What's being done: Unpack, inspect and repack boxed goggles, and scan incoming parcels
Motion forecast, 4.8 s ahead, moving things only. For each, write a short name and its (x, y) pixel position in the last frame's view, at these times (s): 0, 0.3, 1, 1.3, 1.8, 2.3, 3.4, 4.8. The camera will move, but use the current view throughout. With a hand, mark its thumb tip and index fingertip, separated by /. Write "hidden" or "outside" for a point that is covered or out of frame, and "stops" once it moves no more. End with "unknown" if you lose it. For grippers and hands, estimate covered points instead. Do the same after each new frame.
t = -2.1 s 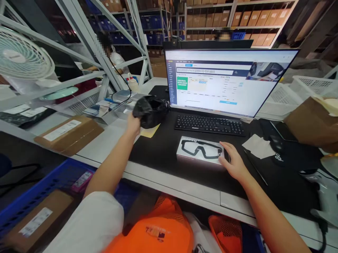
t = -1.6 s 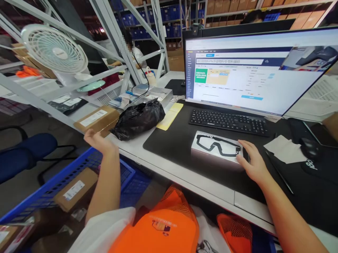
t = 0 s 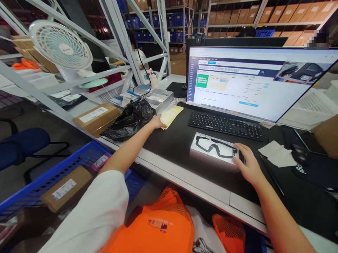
yellow label strip: (171, 116) (172, 116) (164, 115) (164, 115) (163, 117) (172, 116) (163, 117) (163, 117)
silver box sleeve with goggles picture: (214, 150) (214, 150) (215, 149) (213, 150) (214, 149) (213, 149) (212, 154) (206, 148)
left hand: (168, 127)/(162, 117) (168, 118)/(165, 119) (187, 130)/(188, 126) (158, 116)/(149, 111) (151, 115)/(149, 117) (165, 114)/(163, 110) (198, 159)/(217, 140) (190, 153)/(207, 138)
right hand: (234, 156)/(234, 144) (234, 156)/(234, 145) (234, 156)/(233, 145) (234, 156)/(232, 146) (233, 156)/(232, 145) (235, 156)/(234, 144) (224, 177)/(225, 141) (230, 172)/(234, 141)

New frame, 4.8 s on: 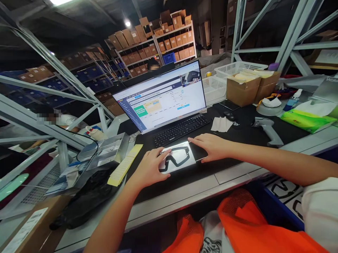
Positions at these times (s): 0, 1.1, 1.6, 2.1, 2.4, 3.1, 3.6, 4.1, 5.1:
silver box sleeve with goggles picture: (176, 159) (146, 168) (143, 158) (140, 158) (134, 163) stops
silver inner box tray: (198, 151) (194, 154) (201, 154) (202, 154) (203, 154) (192, 153) (202, 145) (200, 139) (184, 140)
black goggles case: hidden (192, 149) (200, 149) (201, 149) (203, 149) (186, 147) (173, 132) (171, 144) (198, 158)
left hand: (167, 174)/(170, 151) (144, 176)/(148, 170) (157, 166)/(143, 159) (147, 164)/(133, 159) (157, 166)/(142, 160) (196, 153)/(193, 146) (182, 140)/(165, 125) (177, 159)/(167, 134) (205, 159)/(202, 147)
right hand: (202, 162)/(187, 139) (204, 159)/(194, 139) (213, 158)/(211, 136) (213, 158)/(210, 140) (213, 158)/(212, 139) (206, 151)/(202, 128) (207, 149)/(207, 130) (201, 146)/(197, 134) (191, 142)/(187, 141)

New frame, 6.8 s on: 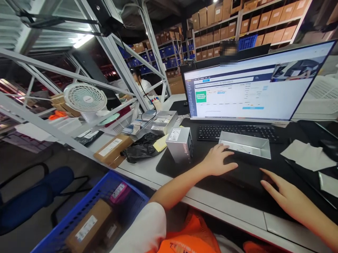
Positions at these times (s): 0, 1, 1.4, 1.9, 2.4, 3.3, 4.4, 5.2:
black goggles case: (244, 174) (245, 172) (238, 172) (237, 173) (242, 179) (233, 173) (246, 169) (238, 169)
grey pouch with blue drawstring: hidden hidden hidden hidden hidden hidden (246, 169) (238, 172)
left hand: (239, 168)/(235, 155) (217, 172)/(216, 172) (220, 176)/(218, 176) (222, 173)/(215, 175) (241, 178)/(231, 182) (233, 176)/(226, 171) (233, 177)/(222, 178) (241, 187)/(236, 164)

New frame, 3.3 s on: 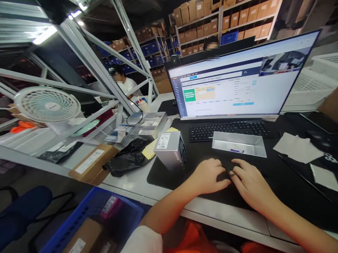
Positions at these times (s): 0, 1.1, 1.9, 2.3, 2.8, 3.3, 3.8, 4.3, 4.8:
black goggles case: (230, 177) (243, 172) (235, 172) (236, 183) (243, 190) (253, 199) (240, 180) stops
small folded cloth packet: (324, 177) (324, 177) (324, 177) (324, 177) (324, 177) (324, 177) (324, 177) (329, 178) (252, 187)
grey pouch with blue drawstring: hidden (242, 170) (234, 176) (240, 173) (245, 175) outside (280, 174) stops
left hand: (230, 181)/(222, 175) (231, 183)/(219, 185) (239, 192)/(231, 166) (235, 186)/(228, 163) (234, 184)/(232, 157) (241, 207)/(246, 176) (223, 167)/(227, 172) (229, 178)/(237, 175) (238, 196)/(236, 170)
right hand: (232, 172)/(230, 173) (267, 173)/(271, 182) (247, 178)/(247, 182) (257, 166)/(256, 171) (270, 179)/(263, 178) outside (313, 176)/(309, 175) (322, 177)/(326, 167) (260, 185)/(266, 185)

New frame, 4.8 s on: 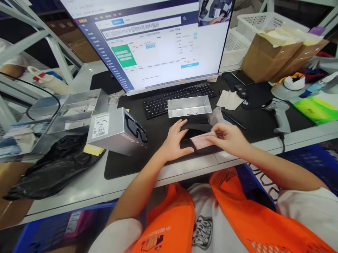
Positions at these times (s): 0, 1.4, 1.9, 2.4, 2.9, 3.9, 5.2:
black goggles case: (196, 137) (198, 138) (200, 122) (196, 103) (198, 101) (187, 109) hidden
grey pouch with blue drawstring: (218, 118) (218, 118) (218, 118) (222, 124) (222, 124) (217, 121) (184, 123)
left hand: (195, 152)/(192, 132) (192, 156)/(193, 133) (192, 137)/(186, 115) (186, 112)/(190, 94) (188, 112)/(193, 91) (187, 119)/(185, 96) (177, 105)/(174, 106)
right hand: (208, 137)/(213, 135) (201, 146)/(201, 145) (241, 143)/(236, 140) (239, 140)/(235, 138) (240, 139)/(235, 139) (228, 130)/(224, 129) (189, 106)/(184, 97)

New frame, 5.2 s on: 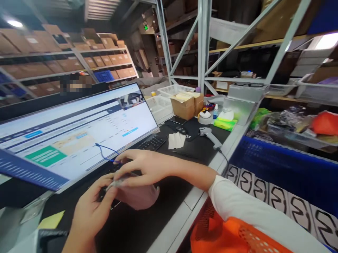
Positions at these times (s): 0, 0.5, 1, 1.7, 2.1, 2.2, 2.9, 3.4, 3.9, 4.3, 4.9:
black goggles case: hidden hidden hidden hidden (137, 176) (137, 176) (141, 167) (145, 171) stops
grey pouch with blue drawstring: (137, 193) (133, 198) (132, 181) (141, 157) (129, 160) (128, 164) (127, 165) (140, 172) stops
goggles in white wrapper: hidden hidden hidden (146, 144) (149, 133) (152, 128) (154, 128) (154, 128) (134, 155) (118, 153) (121, 155)
left hand: (118, 184)/(116, 185) (112, 194)/(111, 202) (122, 191)/(126, 189) (137, 181)/(118, 162) (109, 182)/(118, 173) (109, 184)/(116, 178) (140, 175)/(140, 177) (148, 177)/(143, 186) (139, 175)/(116, 161) (107, 174)/(116, 170) (105, 175)/(116, 172)
right hand: (122, 186)/(116, 179) (131, 179)/(144, 176) (134, 188)/(136, 179) (136, 139)/(137, 144) (151, 118)/(151, 123) (159, 112)/(160, 117) (161, 110)/(159, 115) (160, 110)/(160, 114) (139, 128)/(141, 134) (133, 141)/(138, 139) (134, 147)/(140, 149)

